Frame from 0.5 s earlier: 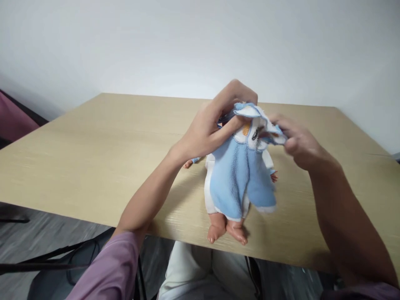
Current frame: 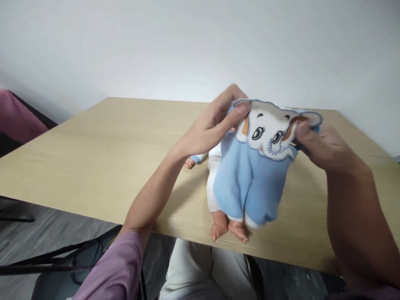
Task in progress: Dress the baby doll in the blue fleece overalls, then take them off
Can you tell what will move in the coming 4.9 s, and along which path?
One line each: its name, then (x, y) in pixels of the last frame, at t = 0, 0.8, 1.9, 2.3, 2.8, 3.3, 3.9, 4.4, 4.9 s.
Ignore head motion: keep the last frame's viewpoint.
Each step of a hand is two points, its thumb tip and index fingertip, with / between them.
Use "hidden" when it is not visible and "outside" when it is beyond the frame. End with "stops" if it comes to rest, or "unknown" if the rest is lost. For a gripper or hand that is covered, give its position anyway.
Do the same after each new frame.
blue fleece overalls: (256, 158) (239, 164) (267, 151) (260, 165) (244, 200) (233, 199) (232, 180) (226, 209) (225, 206)
baby doll in white clothes: (220, 175) (220, 175) (220, 175) (220, 175) (220, 175) (220, 175) (220, 175) (220, 175) (231, 151)
left hand: (255, 105)/(246, 118) (263, 155)/(249, 139) (249, 156)/(237, 139) (240, 186)/(237, 166) (236, 203)/(232, 193) (219, 196)/(220, 187) (219, 176)/(222, 169) (214, 214)/(214, 197) (216, 210)/(212, 193)

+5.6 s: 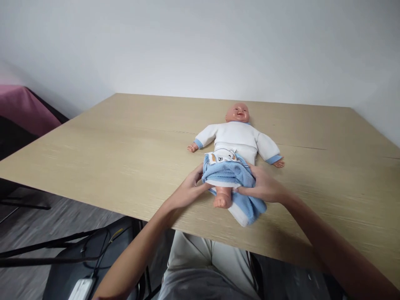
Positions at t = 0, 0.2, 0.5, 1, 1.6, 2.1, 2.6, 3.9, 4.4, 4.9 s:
blue fleece overalls: (231, 179) (234, 183) (239, 185) (242, 187) (244, 186) (247, 186) (246, 185) (248, 181) (247, 179) (249, 199)
left hand: (218, 178)/(220, 165) (217, 182)/(220, 166) (214, 177)/(215, 171) (249, 173)/(237, 169) (243, 182)/(245, 178) (240, 187)/(244, 183) (238, 191)/(241, 186) (228, 195)/(259, 182) (245, 187)/(250, 181) (249, 199)/(256, 186)
right hand: (235, 188)/(228, 166) (241, 182)/(235, 168) (254, 178)/(243, 169) (253, 169)/(249, 169) (259, 171)/(244, 171) (257, 173)/(243, 172) (261, 175)/(248, 175) (272, 193)/(265, 187) (258, 170)/(255, 165) (251, 206)/(256, 200)

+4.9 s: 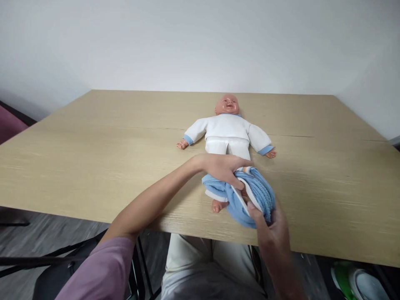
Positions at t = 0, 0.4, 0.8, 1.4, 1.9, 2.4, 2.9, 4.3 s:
blue fleece overalls: (244, 193) (246, 199) (242, 200) (245, 188) (236, 179) (230, 176) (231, 176) (229, 166)
baby doll in white clothes: (227, 141) (227, 141) (227, 141) (229, 144) (228, 142) (228, 142) (228, 142) (228, 151)
left hand: (244, 193)/(251, 178) (241, 196)/(243, 174) (242, 204)/(242, 179) (244, 197)/(241, 174) (226, 186)/(225, 172) (212, 172)/(210, 166) (213, 162)/(213, 163) (212, 142)/(204, 147)
right hand: (246, 200)/(251, 193) (258, 205)/(259, 204) (251, 208)/(248, 197) (253, 197)/(255, 180) (251, 186)/(251, 179) (250, 156)/(248, 159) (249, 158)/(246, 161) (243, 145)/(244, 149)

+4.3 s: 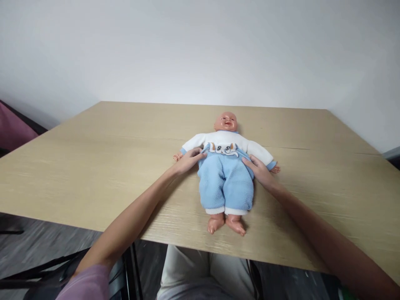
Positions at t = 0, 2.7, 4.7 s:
baby doll in white clothes: (226, 163) (223, 165) (221, 170)
left hand: (210, 154)/(203, 158) (204, 152)/(202, 156) (200, 153)/(201, 149)
right hand: (240, 157)/(241, 161) (248, 160)/(241, 156) unknown

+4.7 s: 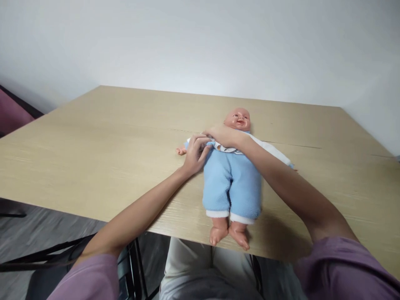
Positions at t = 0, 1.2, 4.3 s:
left hand: (211, 146)/(211, 142) (201, 139)/(199, 139) (222, 132)/(218, 137)

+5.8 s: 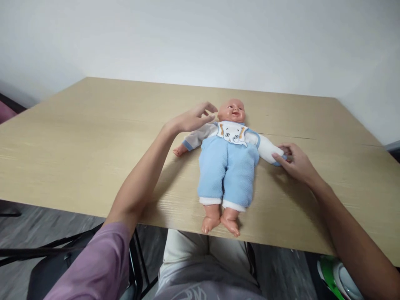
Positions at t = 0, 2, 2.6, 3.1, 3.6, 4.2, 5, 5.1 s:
left hand: (216, 118)/(217, 114) (253, 131)/(245, 135) (243, 123)/(241, 122) (240, 128)/(243, 125) (243, 124)/(241, 122) (203, 138)/(201, 143) (204, 137)/(201, 140) (204, 138)/(201, 138)

